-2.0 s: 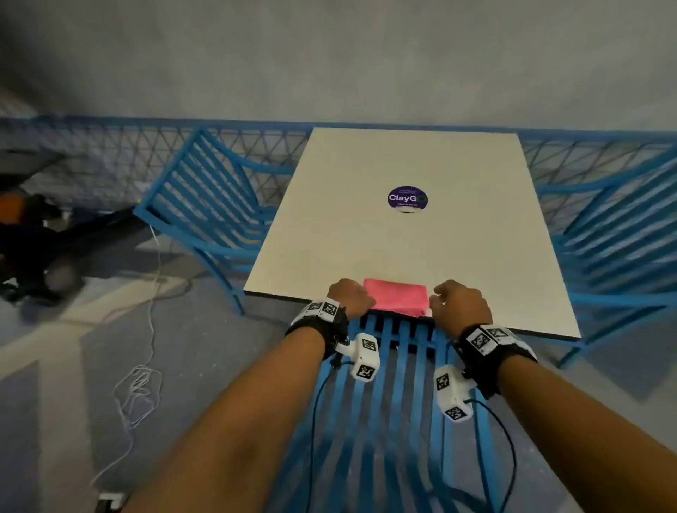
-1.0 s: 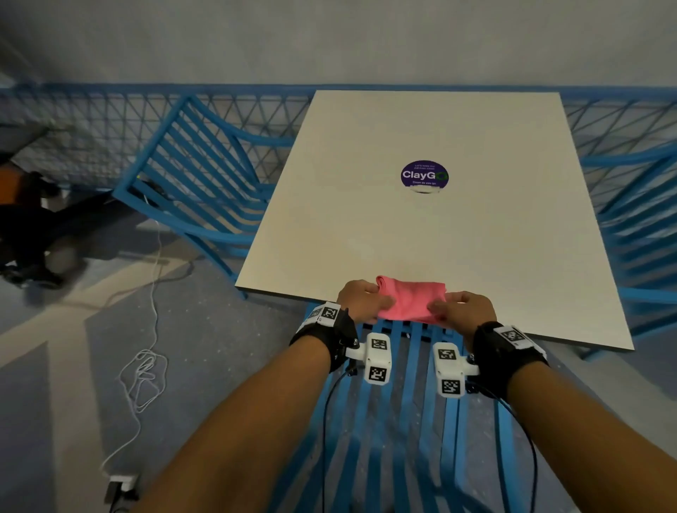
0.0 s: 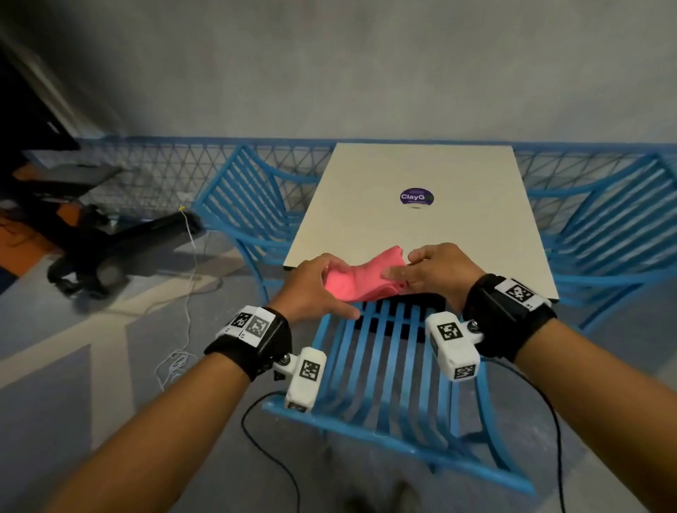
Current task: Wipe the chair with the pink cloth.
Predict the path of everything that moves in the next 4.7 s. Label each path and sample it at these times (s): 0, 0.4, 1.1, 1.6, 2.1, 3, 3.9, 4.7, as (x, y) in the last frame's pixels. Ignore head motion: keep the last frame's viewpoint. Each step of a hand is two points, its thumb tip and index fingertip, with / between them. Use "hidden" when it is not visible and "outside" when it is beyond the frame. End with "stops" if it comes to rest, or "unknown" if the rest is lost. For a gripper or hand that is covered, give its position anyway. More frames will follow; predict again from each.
pink cloth: (366, 278) (317, 362) (270, 368) (320, 398) (310, 395) (334, 404) (365, 406) (415, 423)
left hand: (360, 317)/(349, 274) (336, 410)/(326, 344) (269, 377)/(271, 368) (315, 404)/(314, 414) (300, 392)/(297, 399) (322, 409)/(319, 414) (359, 409)/(341, 427) (406, 430)/(393, 449)
right hand: (385, 278)/(404, 265) (324, 355)/(329, 349) (281, 373)/(303, 385) (317, 358)/(333, 374) (323, 367)/(339, 378) (345, 371)/(355, 365) (351, 376)/(357, 371) (421, 398)/(423, 392)

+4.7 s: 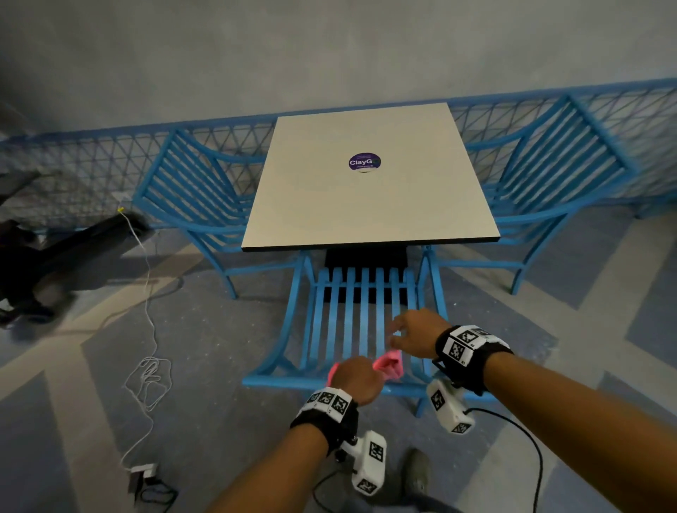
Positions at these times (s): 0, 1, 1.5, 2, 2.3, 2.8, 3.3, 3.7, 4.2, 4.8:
pink cloth: (387, 365) (435, 362) (402, 373) (499, 378) (523, 402) (490, 415) (452, 402) (398, 395) (333, 369) (345, 347)
left hand: (380, 373)/(370, 392) (438, 365)/(440, 374) (396, 375)/(389, 384) (495, 379)/(481, 395) (510, 396)/(518, 399) (471, 406)/(491, 407) (437, 401)/(455, 395) (387, 393)/(402, 388) (320, 376)/(323, 373) (332, 360)/(349, 355)
right hand: (388, 339)/(390, 335) (439, 328)/(440, 322) (460, 331)/(460, 323) (504, 350)/(503, 343) (502, 342)/(505, 347) (488, 378)/(491, 373) (467, 377)/(467, 373) (418, 375)/(423, 367) (397, 366)/(402, 355) (378, 325)/(383, 339)

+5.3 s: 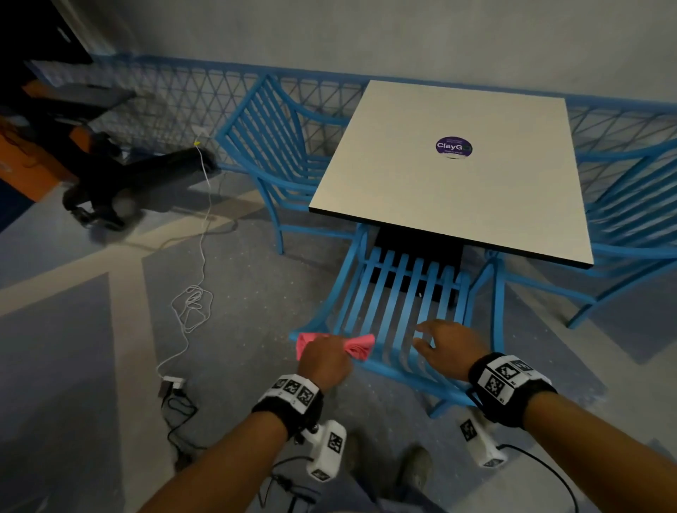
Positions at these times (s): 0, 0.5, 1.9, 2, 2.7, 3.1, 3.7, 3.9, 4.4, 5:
pink cloth: (351, 346) (412, 338) (428, 355) (356, 338) (357, 367) (365, 390) (365, 364) (407, 379) (532, 426) (596, 455)
left hand: (342, 351)/(350, 354) (425, 341)/(415, 356) (422, 353)/(433, 351) (357, 338)/(369, 328) (355, 361)/(366, 363) (375, 368)/(377, 359) (378, 356)/(382, 360) (420, 368)/(421, 381) (541, 417)/(553, 432) (606, 455)/(604, 446)
right hand: (416, 337)/(417, 325) (435, 326)/(437, 337) (531, 366)/(536, 362) (509, 362)/(513, 356) (435, 369)/(440, 345) (440, 365)/(443, 340) (451, 368)/(456, 345) (467, 372)/(472, 349) (562, 438)/(537, 399) (610, 474)/(605, 416)

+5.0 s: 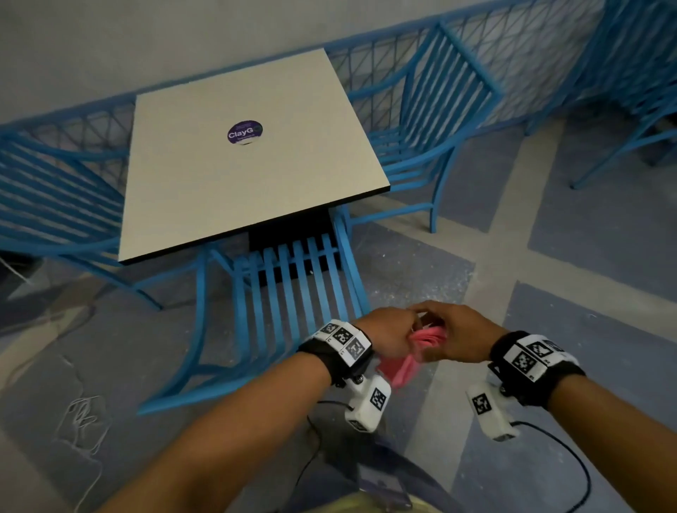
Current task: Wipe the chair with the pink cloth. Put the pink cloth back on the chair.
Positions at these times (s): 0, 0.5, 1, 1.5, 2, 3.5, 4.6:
pink cloth: (413, 351) (432, 327) (403, 372) (386, 371) (221, 393) (97, 391) (247, 228)
left hand: (417, 347)/(419, 338) (380, 307)/(384, 304) (349, 322)/(348, 313) (347, 339)/(341, 319) (241, 381)/(237, 359) (87, 390)/(92, 378) (220, 246)/(228, 241)
right hand: (420, 362)/(410, 315) (423, 334)/(451, 340) (411, 367)/(418, 372) (398, 366)/(399, 373) (226, 377)/(225, 371) (168, 360)/(170, 347) (259, 219)/(263, 218)

